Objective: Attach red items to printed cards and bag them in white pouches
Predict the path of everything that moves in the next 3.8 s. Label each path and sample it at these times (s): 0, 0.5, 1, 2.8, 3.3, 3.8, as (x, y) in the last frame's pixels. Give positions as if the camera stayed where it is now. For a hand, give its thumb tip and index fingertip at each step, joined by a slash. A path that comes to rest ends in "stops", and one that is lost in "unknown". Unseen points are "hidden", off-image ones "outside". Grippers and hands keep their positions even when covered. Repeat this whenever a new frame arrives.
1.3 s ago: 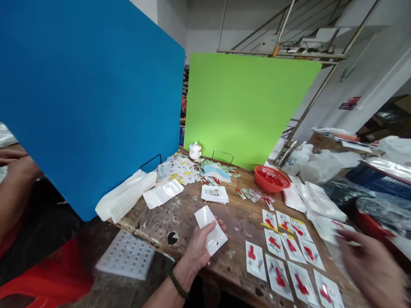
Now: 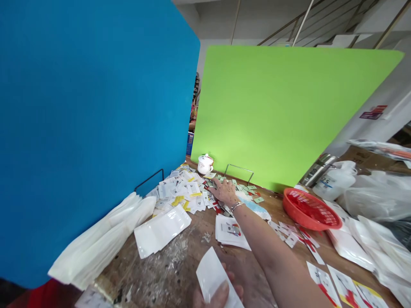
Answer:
white pouch: (220, 280) (221, 270) (230, 284) stops
handful of small red and grey packets: (220, 206) (220, 206) (218, 199) (215, 193) (216, 207) (204, 221)
right hand: (208, 188)/(214, 178) (213, 190)/(211, 181) (219, 187)/(213, 181) (218, 175)/(215, 180) (221, 177)/(211, 187) (211, 209)/(205, 208)

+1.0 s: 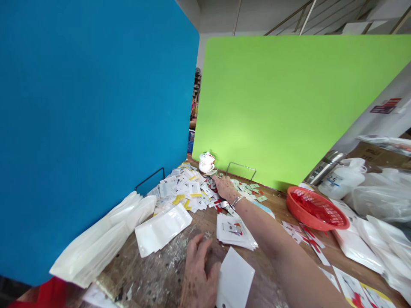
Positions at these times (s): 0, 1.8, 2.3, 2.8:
handful of small red and grey packets: (220, 197) (216, 191) (217, 206) (204, 221)
left hand: (210, 264)/(211, 241) (208, 183)/(211, 183) (209, 195)/(213, 194) (200, 205)/(204, 201)
right hand: (221, 185)/(214, 179) (219, 173)/(216, 179) (222, 176)/(212, 185) (210, 209)/(205, 207)

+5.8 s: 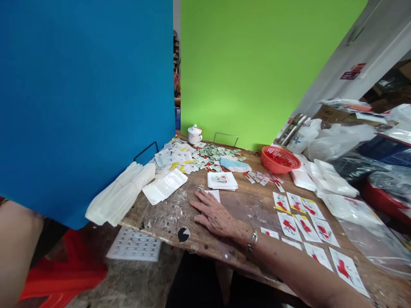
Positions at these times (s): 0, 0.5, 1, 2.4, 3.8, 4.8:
white pouch: (213, 198) (210, 208) (214, 206) (231, 211) (227, 216) (228, 214)
right hand: (196, 218)/(191, 203) (211, 225)/(209, 210) (220, 214)/(217, 218) (235, 227)/(234, 233) (248, 231)/(241, 220) unknown

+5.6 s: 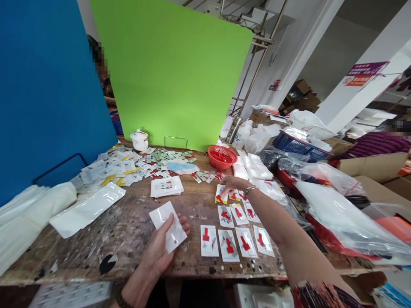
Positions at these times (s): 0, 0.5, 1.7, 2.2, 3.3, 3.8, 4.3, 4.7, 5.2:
white pouch: (168, 226) (188, 201) (191, 193) (163, 212) (167, 220) (165, 221) (161, 220) stops
yellow-topped printed card with red item: (222, 193) (220, 188) (199, 209) (191, 232) (183, 225) (176, 225) (171, 226) (169, 224) (168, 225)
left hand: (176, 216)/(180, 215) (195, 208)/(193, 205) (196, 202)/(192, 197) (166, 197)/(172, 199) (172, 205)/(177, 204) (167, 206)/(175, 206) (166, 206)/(172, 205) stops
right hand: (221, 198)/(224, 189) (219, 191)/(220, 184) (197, 206)/(200, 202) (190, 229)/(197, 225) (179, 226)/(186, 223) (175, 227)/(185, 224) stops

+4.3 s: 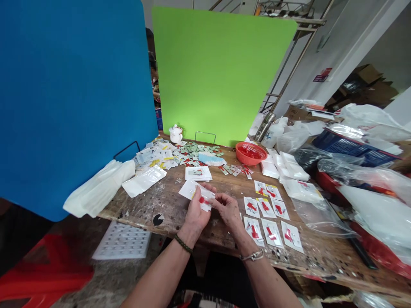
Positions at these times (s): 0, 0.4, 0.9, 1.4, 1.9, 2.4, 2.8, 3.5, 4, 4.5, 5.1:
white pouch: (196, 194) (197, 194) (197, 194) (208, 196) (206, 197) (197, 197) (197, 173) stops
yellow-topped printed card with red item: (205, 199) (203, 198) (202, 199) (209, 198) (203, 198) (196, 198) (196, 174) stops
white pouch: hidden hidden hidden hidden hidden (135, 179) (135, 179) (148, 178) (151, 172) (143, 157) (204, 202)
left hand: (200, 185)/(205, 185) (199, 184)/(204, 185) (198, 185)/(205, 184) (205, 187)/(211, 184) (203, 192)/(202, 191) (194, 195)/(191, 192) (165, 172)/(166, 165) (146, 175)/(148, 171) (152, 165)/(155, 165) (158, 166)/(158, 168) (200, 194)/(199, 195)
right hand: (208, 199)/(214, 201) (209, 201)/(214, 198) (208, 199)/(215, 199) (211, 196)/(220, 200) (215, 193)/(219, 196) (203, 192)/(204, 195) (203, 170)/(206, 167) (197, 203)/(194, 199) (195, 201)/(191, 197) (193, 193)/(192, 188) (207, 201)/(211, 207)

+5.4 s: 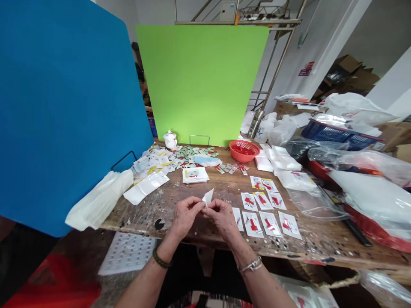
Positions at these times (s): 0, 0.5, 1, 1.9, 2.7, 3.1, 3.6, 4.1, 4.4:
white pouch: (207, 198) (206, 197) (205, 198) (205, 207) (216, 222) (228, 222) (231, 224) (231, 226) (204, 211)
printed card with red item: (238, 219) (238, 219) (238, 219) (238, 219) (238, 219) (238, 219) (238, 219) (236, 217) (236, 211)
left hand: (204, 203)/(204, 206) (200, 207)/(202, 210) (203, 205)/(204, 210) (201, 202)/(196, 197) (214, 206)/(217, 211) (227, 208)/(228, 211) (230, 209)/(232, 212) (231, 210)/(231, 212) (202, 195)/(207, 199)
right hand: (202, 206)/(208, 212) (211, 208)/(207, 210) (214, 205)/(208, 202) (211, 203)/(214, 204) (239, 204)/(235, 203) (243, 210)/(239, 209) (242, 210)/(239, 212) (233, 212)/(233, 206) (232, 205)/(232, 201)

